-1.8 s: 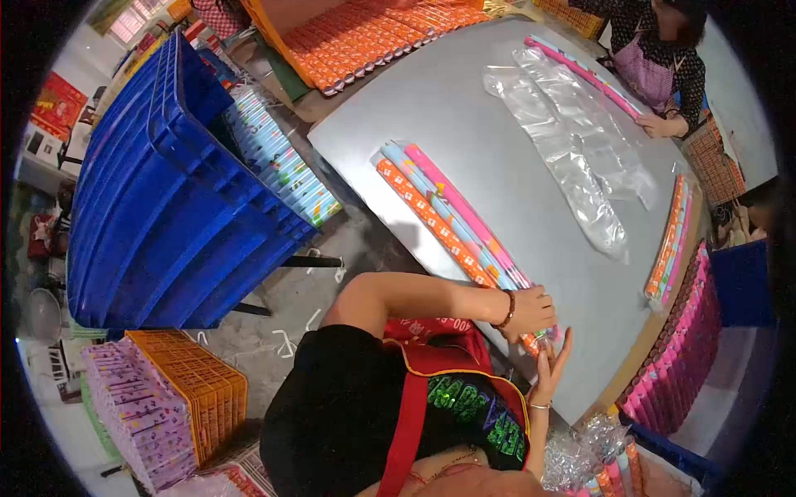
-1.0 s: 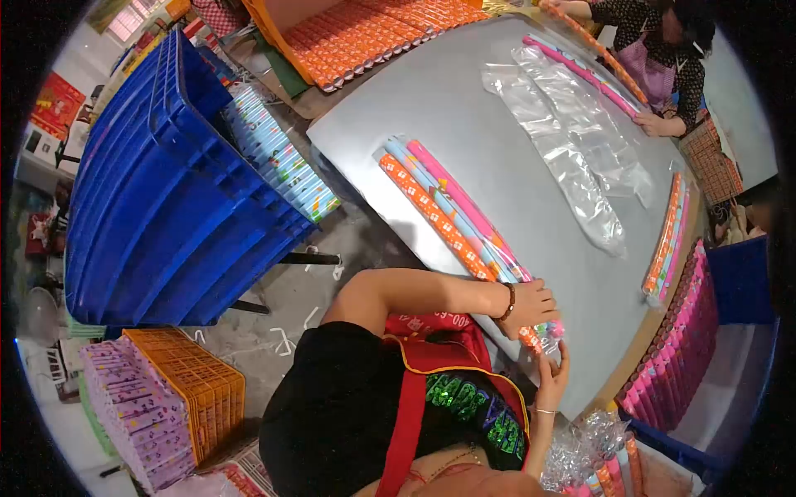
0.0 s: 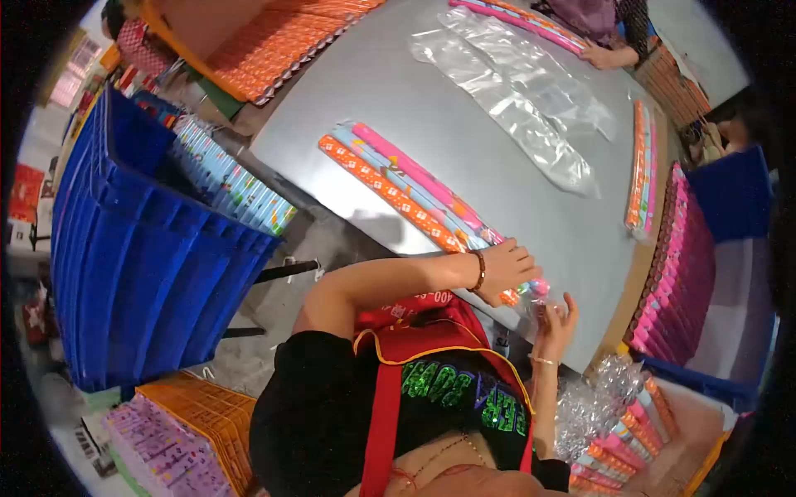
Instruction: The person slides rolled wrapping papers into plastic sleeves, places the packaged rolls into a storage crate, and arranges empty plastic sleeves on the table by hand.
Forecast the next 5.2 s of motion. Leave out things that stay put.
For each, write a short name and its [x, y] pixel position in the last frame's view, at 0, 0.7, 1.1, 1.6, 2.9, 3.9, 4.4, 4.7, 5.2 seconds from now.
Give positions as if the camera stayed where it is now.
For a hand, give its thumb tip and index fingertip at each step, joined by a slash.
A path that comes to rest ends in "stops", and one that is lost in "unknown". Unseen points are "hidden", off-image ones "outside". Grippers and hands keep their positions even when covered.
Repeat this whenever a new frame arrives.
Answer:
three wrapping paper rolls (orange, blue, pink) in a clear plastic sleeve: [433, 205] [429, 205] [425, 206] [444, 215] stops
left hand: [497, 298]/[535, 271] [499, 297]/[536, 272] [502, 296]/[538, 270] [504, 298]/[546, 263] [453, 263]/[478, 236] stops
right hand: [549, 304]/[565, 290] [539, 296]/[557, 279] [548, 297]/[564, 282] [560, 303]/[554, 299] [530, 307]/[528, 319] [535, 288]/[530, 290] [545, 280]/[535, 283] [550, 284]/[546, 290] [553, 312]/[552, 314]

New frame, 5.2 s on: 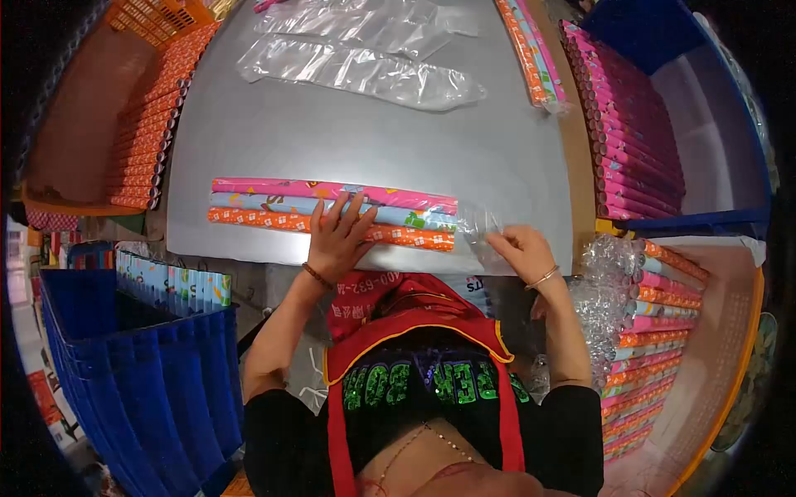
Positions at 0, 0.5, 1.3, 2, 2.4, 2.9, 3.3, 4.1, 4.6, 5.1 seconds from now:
right hand: [491, 240]/[495, 240] [484, 251]/[488, 250] [459, 227]/[461, 236] [474, 213]/[464, 220] [459, 218]/[459, 222] [459, 207]/[452, 211] [452, 214]/[456, 214] [469, 209]/[463, 224] [458, 208]/[455, 210] [451, 211]/[456, 211]

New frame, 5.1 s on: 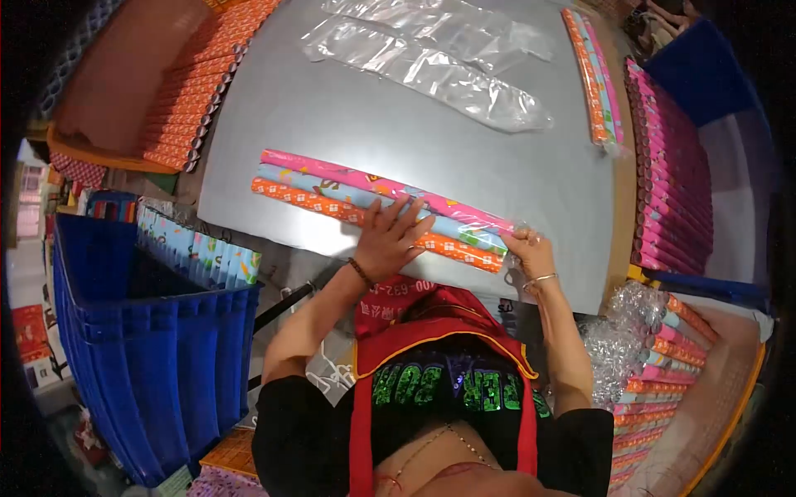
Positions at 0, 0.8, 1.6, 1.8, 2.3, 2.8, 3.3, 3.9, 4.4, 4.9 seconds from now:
left hand: [421, 249]/[428, 219] [423, 248]/[429, 223] [422, 249]/[431, 222] [423, 251]/[432, 224] [425, 251]/[431, 225] [424, 248]/[435, 225] [426, 250]/[436, 222] [421, 251]/[422, 236] stops
right hand: [504, 234]/[508, 235] [504, 236]/[506, 239] [508, 234]/[509, 243] [509, 232]/[511, 242] [510, 232]/[508, 242] [518, 237]/[511, 242] [507, 261]/[506, 260] [505, 258]/[506, 261] [509, 257]/[511, 265] [510, 251]/[516, 264]

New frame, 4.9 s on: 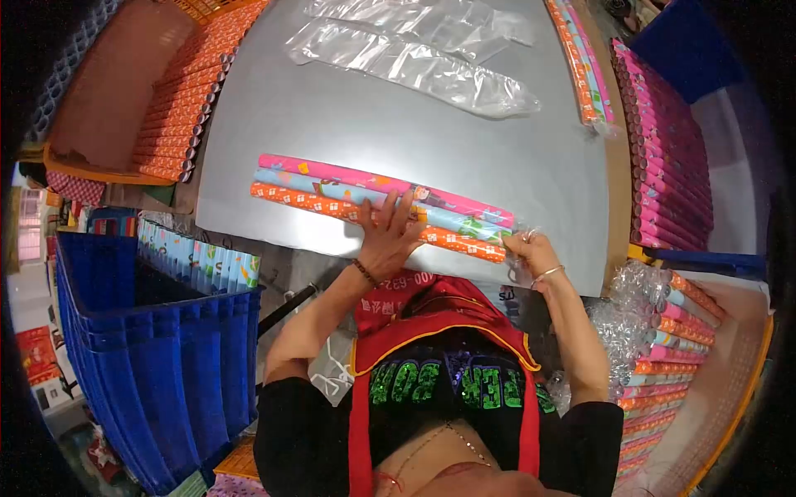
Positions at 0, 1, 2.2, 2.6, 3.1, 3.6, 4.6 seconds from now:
three wrapping paper rolls (orange, blue, pink) in a clear plastic sleeve: [384, 203] [377, 197] [381, 199] [377, 196] [382, 196] [373, 180] [374, 177]
left hand: [418, 239]/[417, 226] [422, 241]/[418, 225] [422, 240]/[419, 223] [422, 238]/[418, 221] [425, 237]/[421, 215] [422, 223]/[416, 198] [425, 221]/[419, 195]
right hand: [504, 236]/[512, 249] [504, 235]/[511, 244] [502, 228]/[510, 239] [500, 224]/[507, 235] [501, 219]/[507, 230] [522, 220]/[520, 226] [518, 211]/[526, 202]

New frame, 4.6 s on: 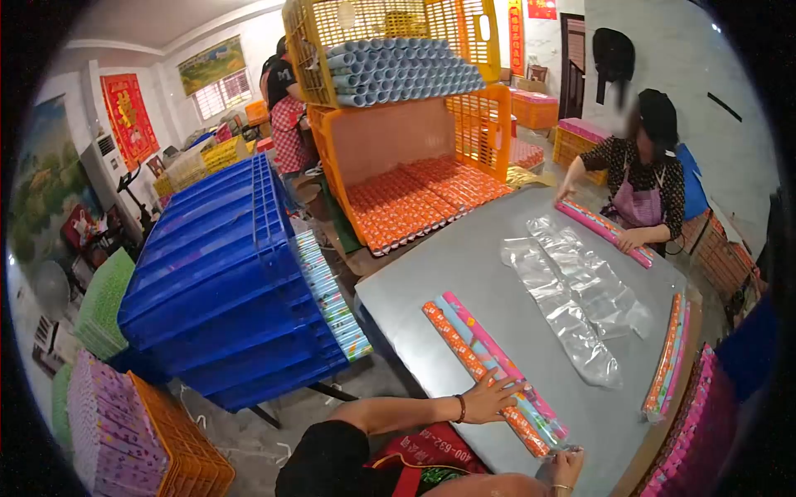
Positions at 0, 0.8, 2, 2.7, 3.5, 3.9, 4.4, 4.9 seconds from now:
left hand: [504, 419]/[513, 401] [508, 419]/[519, 400] [511, 419]/[519, 404] [516, 427]/[525, 410] [516, 429]/[527, 413] [517, 427]/[527, 410] [517, 431]/[559, 401] [513, 432]/[555, 401]
right hand: [561, 448]/[570, 445] [557, 441]/[556, 449] [546, 455]/[546, 457] [549, 452]/[544, 460] [563, 441]/[557, 452] [562, 440]/[557, 451] [574, 462]/[582, 451] [553, 473]/[581, 442]

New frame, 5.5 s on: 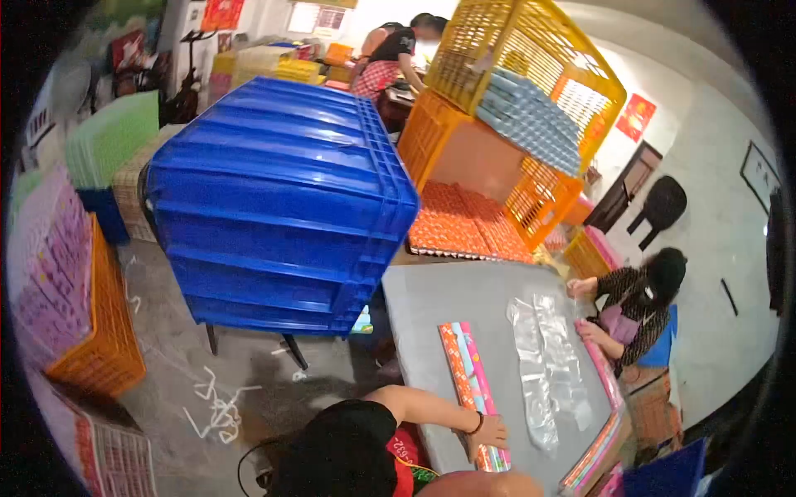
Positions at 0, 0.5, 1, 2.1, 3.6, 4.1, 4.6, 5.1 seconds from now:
three wrapping paper rolls (orange, blue, pink) in a clear plastic sleeve: [475, 394] [471, 410] [467, 407] [461, 413] [502, 483] outside hidden hidden
left hand: [464, 460]/[505, 446] [467, 338]/[463, 317] [468, 345]/[471, 338] [456, 464]/[482, 451] outside outside unknown
right hand: [499, 479]/[509, 465] outside/[503, 487] outside/[506, 487] outside outside outside unknown

